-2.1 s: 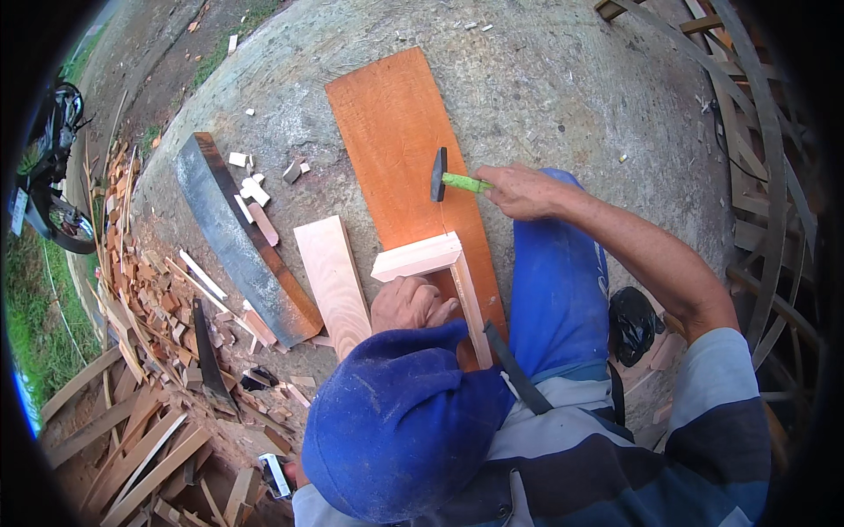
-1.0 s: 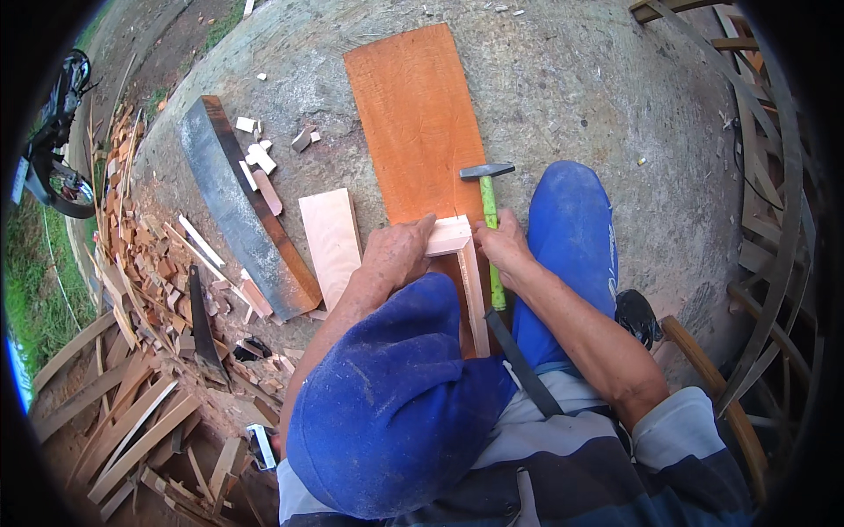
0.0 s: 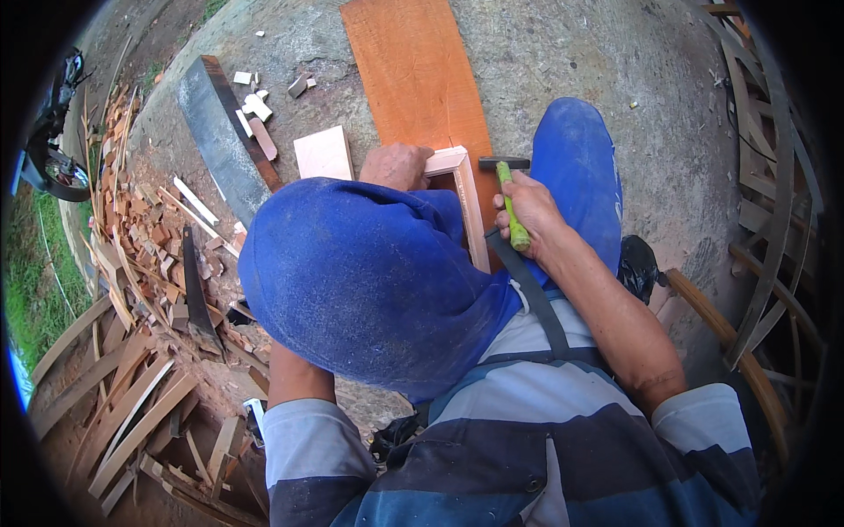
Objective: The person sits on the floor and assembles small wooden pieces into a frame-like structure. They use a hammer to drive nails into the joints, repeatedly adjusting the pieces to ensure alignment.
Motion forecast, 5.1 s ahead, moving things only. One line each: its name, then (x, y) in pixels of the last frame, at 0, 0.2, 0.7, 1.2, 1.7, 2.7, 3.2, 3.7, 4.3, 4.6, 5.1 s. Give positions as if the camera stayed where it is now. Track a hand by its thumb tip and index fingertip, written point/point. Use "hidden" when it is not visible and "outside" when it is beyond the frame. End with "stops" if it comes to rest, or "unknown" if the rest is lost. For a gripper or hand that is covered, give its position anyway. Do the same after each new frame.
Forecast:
hammer with green handle: (505, 178) (493, 176) (490, 145) (458, 108) (460, 111) (485, 83) (472, 134) (484, 61) (460, 48) stops
L-shaped pale wooden frame piece: (458, 162) (454, 161) (451, 160) (454, 166) (460, 165) (462, 169) (451, 171) (468, 137) (445, 94) (440, 90) (428, 106)
left hand: (418, 180)/(423, 167) (418, 179)/(424, 167) (418, 177)/(426, 159) (420, 186)/(426, 169) (422, 184)/(425, 172) (427, 188)/(427, 177) (435, 192)/(431, 169) (454, 147)/(441, 143) (456, 117)/(433, 115) (453, 112)/(429, 115) (425, 106)/(404, 100)
right hand: (500, 183)/(496, 171) (492, 184)/(488, 168) (484, 159)/(477, 153) (488, 106)/(465, 96) (486, 95)/(468, 92) (494, 102)/(490, 100) (471, 183)/(485, 161) (483, 103)/(484, 87) (465, 92)/(464, 77) (462, 90)/(461, 75) (455, 93)/(456, 80)

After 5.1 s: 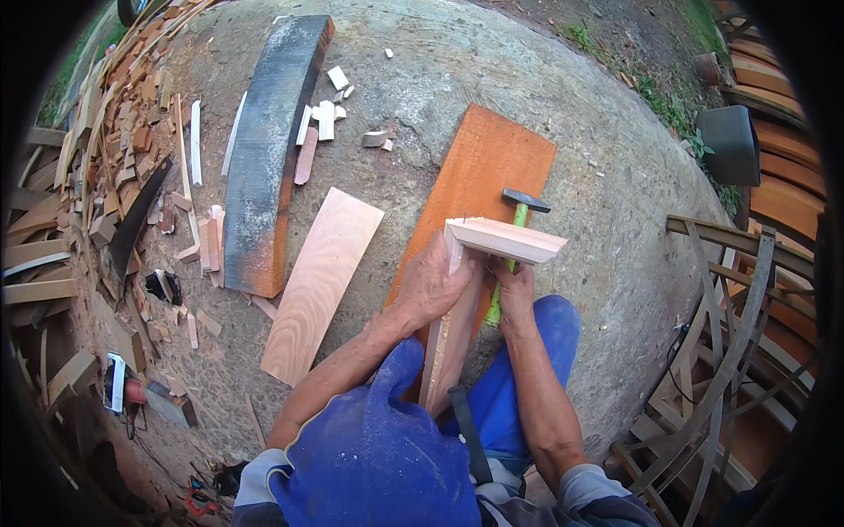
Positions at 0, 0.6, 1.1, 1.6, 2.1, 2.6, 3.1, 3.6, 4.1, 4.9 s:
hammer with green handle: (521, 217) (579, 219) (554, 277) (465, 279) (464, 278) (467, 266) (525, 230) (614, 235) (632, 230) (535, 239)
L-shaped pale wooden frame piece: (467, 253) (475, 260) (470, 264) (477, 263) (476, 263) (477, 258) (464, 264) (490, 250) (547, 149) (454, 191)
left hand: (472, 261)/(455, 236) (475, 256)/(466, 241) (457, 224)/(433, 215) (474, 208)/(464, 218) (477, 205)/(466, 219) (481, 201)/(469, 211) (455, 270)/(431, 250) (478, 277)/(463, 251) (492, 185)/(528, 138) (487, 228)/(442, 195)
right hand: (492, 256)/(499, 242) (535, 259)/(551, 239) (564, 299)/(568, 277) (503, 291)/(498, 266) (501, 286)/(495, 261) (505, 282)/(499, 257) (533, 263)/(535, 241) (567, 253)/(567, 239) (584, 263)/(581, 232) (521, 267)/(521, 249)

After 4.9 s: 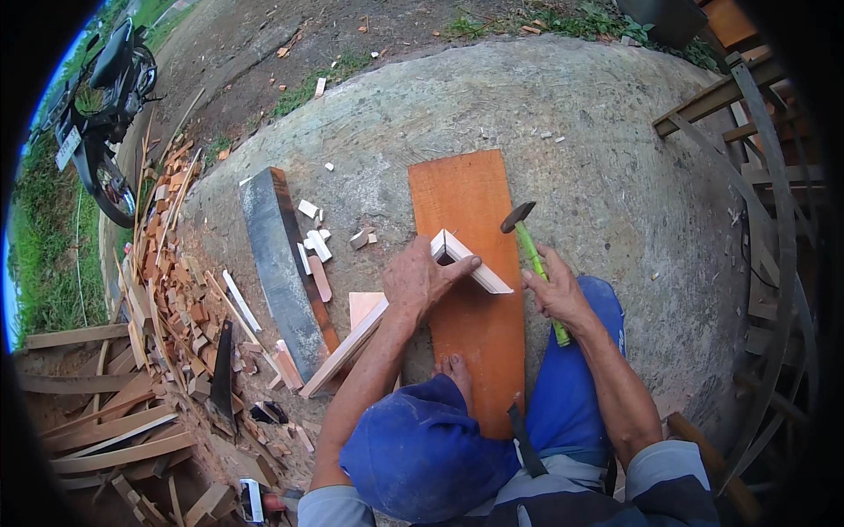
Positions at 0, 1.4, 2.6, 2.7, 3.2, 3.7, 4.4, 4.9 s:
hammer with green handle: (527, 244) (492, 223) (425, 213) (446, 195) (505, 238) stops
L-shaped pale wooden frame piece: (434, 248) (411, 284) (409, 292) (411, 292) (412, 279) stops
black plastic bag: (639, 424) (639, 424) (639, 424) (639, 424) (639, 424) (632, 417) (665, 378) (674, 315)
left hand: (475, 262)/(430, 254) (466, 278)/(405, 266) (472, 280)/(419, 267) (472, 280)/(419, 267) (437, 275)/(382, 266) (429, 270)/(377, 261) (436, 272)/(384, 258) (440, 276)/(386, 264)
right hand: (526, 277)/(524, 258) (491, 248)/(492, 236) (460, 207)/(450, 200) (477, 209)/(466, 195) (595, 281)/(590, 267) (623, 442)/(623, 435) (664, 371)/(670, 360) (681, 315)/(695, 304)

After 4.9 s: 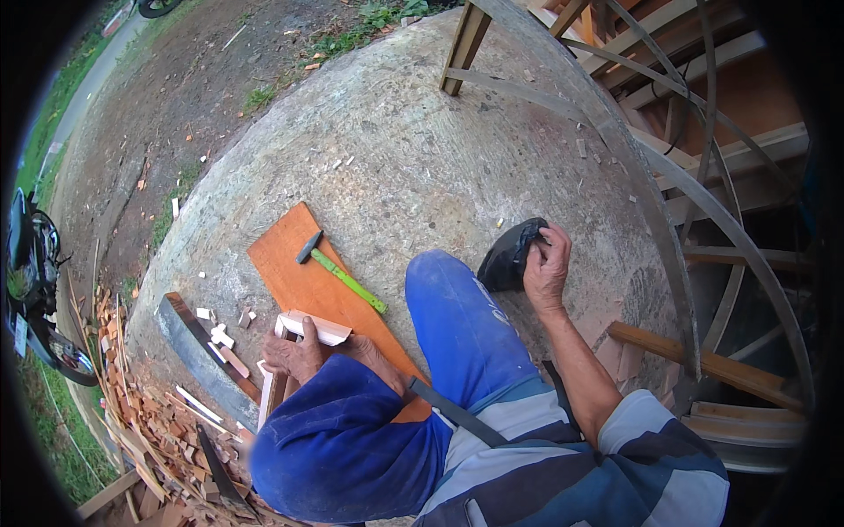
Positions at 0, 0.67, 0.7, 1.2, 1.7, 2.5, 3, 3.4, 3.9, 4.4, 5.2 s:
hammer with green handle: (334, 269) (334, 269) (334, 269) (334, 269) (334, 269) (334, 269) (334, 269) (334, 269) (329, 261) (338, 274) (288, 265)
L-shaped pale wooden frame piece: (286, 331) (285, 360) (285, 361) (283, 356) (282, 356) (280, 357) (282, 344) (279, 352) stops
black plastic bag: (510, 256) (522, 257) (521, 257) (525, 261) (524, 265) (529, 272) (519, 277) stops
left hand: (308, 320)/(268, 330) (327, 317)/(285, 328) (327, 316)/(285, 327) (324, 312)/(283, 322) (325, 312)/(282, 321) (323, 314)/(280, 324) (313, 319)/(275, 325) (335, 320)/(335, 308) (252, 348)/(257, 338) (268, 314)/(271, 313) (291, 314)/(301, 317)
right hand: (536, 246)/(543, 229) (504, 255)/(502, 245) (503, 255)/(501, 244) (506, 256)/(505, 246) (509, 264)/(508, 255) (559, 275)/(560, 277) (563, 279)/(568, 283) (437, 278)/(443, 278) (339, 290)/(336, 272) (341, 298)/(348, 292) (307, 273)/(306, 263)

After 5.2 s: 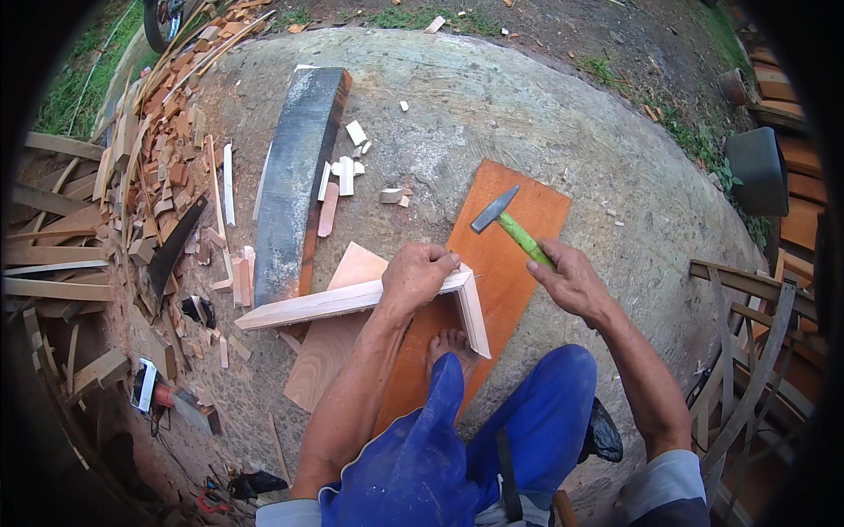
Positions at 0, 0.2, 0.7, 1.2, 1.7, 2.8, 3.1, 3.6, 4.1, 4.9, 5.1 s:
hammer with green handle: (516, 232) (497, 211) (477, 218) (466, 219) (454, 183) (512, 301) (510, 295) (505, 289) (545, 319) (558, 326) (555, 320)
L-shaped pale wooden frame piece: (409, 289) (409, 285) (406, 284) (405, 283) (404, 287) (413, 301) (411, 302) (406, 301) (440, 311) (450, 303) (463, 304)
left hand: (455, 260)/(450, 267) (454, 261)/(448, 269) (455, 263)/(449, 276) (456, 266)/(451, 276) (456, 265)/(452, 277) (444, 296)/(428, 282) (479, 315)/(427, 274) (480, 311)/(441, 276) (457, 314)/(449, 302) (477, 312)/(471, 297) (465, 310)/(459, 297)
right hand: (528, 266)/(529, 252) (522, 243)/(516, 218) (513, 236)/(492, 215) (502, 223)/(475, 204) (499, 210)/(476, 196) (475, 319)/(500, 314) (479, 318)/(500, 310) (490, 311)/(503, 311) (523, 334)/(531, 337) (540, 334)/(546, 340) (529, 334)/(537, 339)

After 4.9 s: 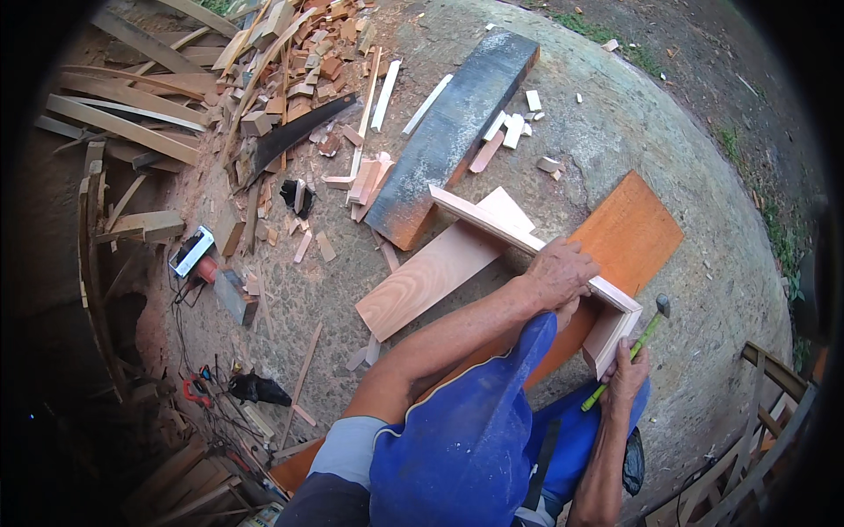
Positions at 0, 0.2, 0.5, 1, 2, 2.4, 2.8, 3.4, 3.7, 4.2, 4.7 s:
hammer with green handle: (645, 336) (643, 329) (617, 284) (618, 282) (632, 288) (637, 218) (624, 220) (625, 214) (622, 228) (653, 177) (644, 184)
L-shaped pale wooden frame piece: (578, 271) (582, 278) (557, 244) (548, 244) stops
left hand: (584, 295)/(586, 280) (576, 289)/(577, 275) (539, 253)/(549, 233) (593, 304)/(566, 242) (591, 297)/(570, 253) stops
right hand: (626, 338)/(627, 347) (618, 334)/(621, 343) (588, 300)/(595, 308) (588, 295)/(603, 298) (628, 307)/(627, 294) (654, 244)/(643, 224) (636, 249)/(623, 232) (651, 215)/(638, 196) (647, 227)/(634, 210) (657, 216)/(648, 194) (653, 221)/(644, 196)

